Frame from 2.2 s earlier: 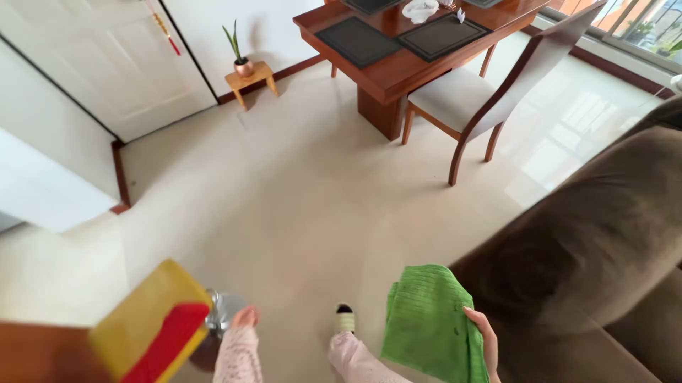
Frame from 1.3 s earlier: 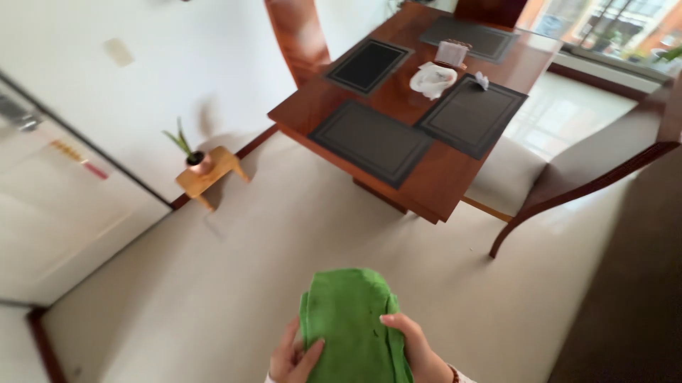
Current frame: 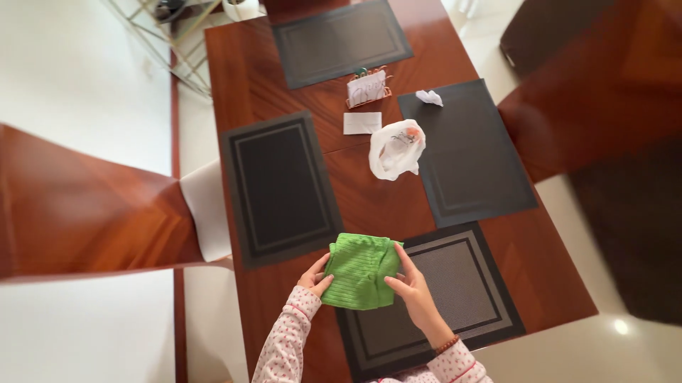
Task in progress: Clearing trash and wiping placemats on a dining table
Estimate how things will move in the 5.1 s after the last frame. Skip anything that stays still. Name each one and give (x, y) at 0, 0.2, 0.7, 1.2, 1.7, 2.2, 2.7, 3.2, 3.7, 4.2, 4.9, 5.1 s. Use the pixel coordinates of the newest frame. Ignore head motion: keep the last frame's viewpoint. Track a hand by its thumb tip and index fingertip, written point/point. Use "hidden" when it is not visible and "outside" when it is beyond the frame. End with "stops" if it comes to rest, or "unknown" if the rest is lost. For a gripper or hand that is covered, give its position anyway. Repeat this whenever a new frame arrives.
small white plastic bag: (396, 149) (396, 149) (396, 149) (414, 154) (401, 235) (462, 333) outside outside outside (568, 226) (563, 188) (586, 199)
crumpled white tissue: (429, 98) (429, 98) (429, 98) (429, 98) (429, 98) (429, 98) (429, 98) (429, 98) (429, 98) (429, 98) (459, 104) (550, 191)
left hand: (331, 276)/(329, 254) (326, 272)/(326, 252) (367, 190)/(358, 186) (397, 182)/(389, 172) (404, 275)/(401, 267) (475, 324)/(468, 276) outside outside (637, 202)/(632, 186) (509, 221)/(526, 219) (502, 190)/(504, 183) (523, 204)/(514, 182)
right hand: (387, 279)/(394, 244) (378, 272)/(384, 243) (417, 163)/(430, 161) (425, 168)/(426, 163) (416, 252)/(418, 226) (481, 327)/(466, 303) outside outside outside/(680, 207) (501, 144)/(490, 132) (475, 113)/(473, 114) (562, 171)/(558, 174)

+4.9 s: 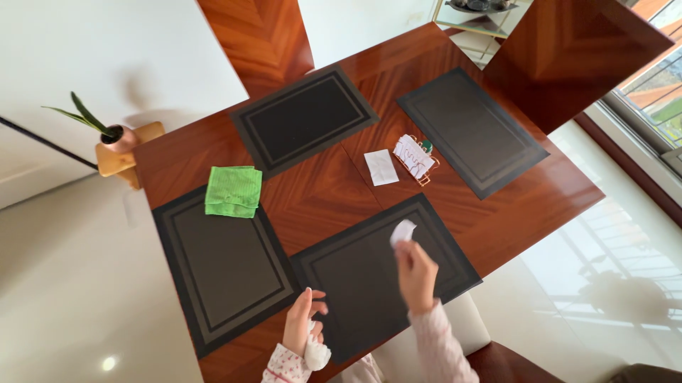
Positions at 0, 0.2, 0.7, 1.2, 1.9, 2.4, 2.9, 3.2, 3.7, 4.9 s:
small white plastic bag: (315, 351) (299, 375) (278, 381) (300, 311) (255, 343) outside outside outside outside outside
crumpled white tissue: (403, 232) (305, 331) (295, 350) (304, 298) hidden hidden hidden hidden hidden hidden
white paper napkin: (380, 167) (380, 167) (380, 167) (379, 165) (212, 310) outside outside outside outside outside
left hand: (308, 288)/(324, 297) (285, 302)/(321, 302) (293, 315)/(303, 332) (300, 267)/(313, 262) (247, 304)/(254, 294) outside outside outside outside outside
right hand: (397, 252)/(396, 250) (322, 334)/(316, 329) (350, 308)/(342, 294) (368, 183)/(373, 169) (235, 309)/(239, 313) outside outside outside outside outside

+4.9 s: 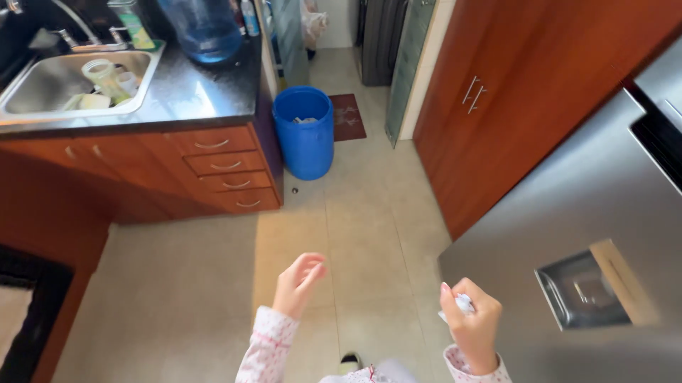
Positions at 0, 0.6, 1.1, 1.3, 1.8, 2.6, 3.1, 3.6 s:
small white plastic bag: (460, 306) (461, 97) outside outside outside outside (309, 19) outside
white paper napkin: (462, 304) (461, 96) outside outside outside outside (309, 19) outside
left hand: (323, 267)/(325, 264) (336, 74)/(336, 76) (317, 32)/(319, 32) (324, 35)/(329, 39) (324, 22)/(330, 33) (317, 17)/(315, 21) (315, 17)/(312, 18) (319, 20)/(311, 26)
right hand: (446, 289)/(459, 313) (466, 107)/(465, 99) outside outside outside outside/(331, 4) (309, 29)/(307, 27) outside

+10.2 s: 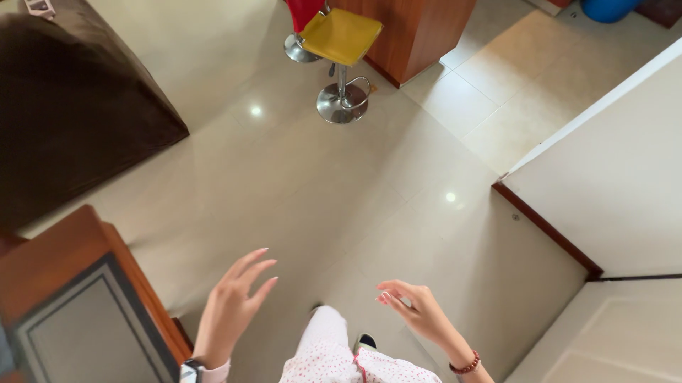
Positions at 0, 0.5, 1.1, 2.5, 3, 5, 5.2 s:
yellow bar stool with red backrest: (339, 38) (339, 38) (339, 38) (352, 19) (352, 20) hidden hidden
left hand: (273, 280)/(274, 262) (265, 74)/(267, 67) outside (325, 18)/(320, 28) (329, 18)/(327, 30) unknown
right hand: (384, 296)/(376, 293) (350, 146)/(344, 149) (395, 18)/(393, 24) outside outside/(383, 0) unknown

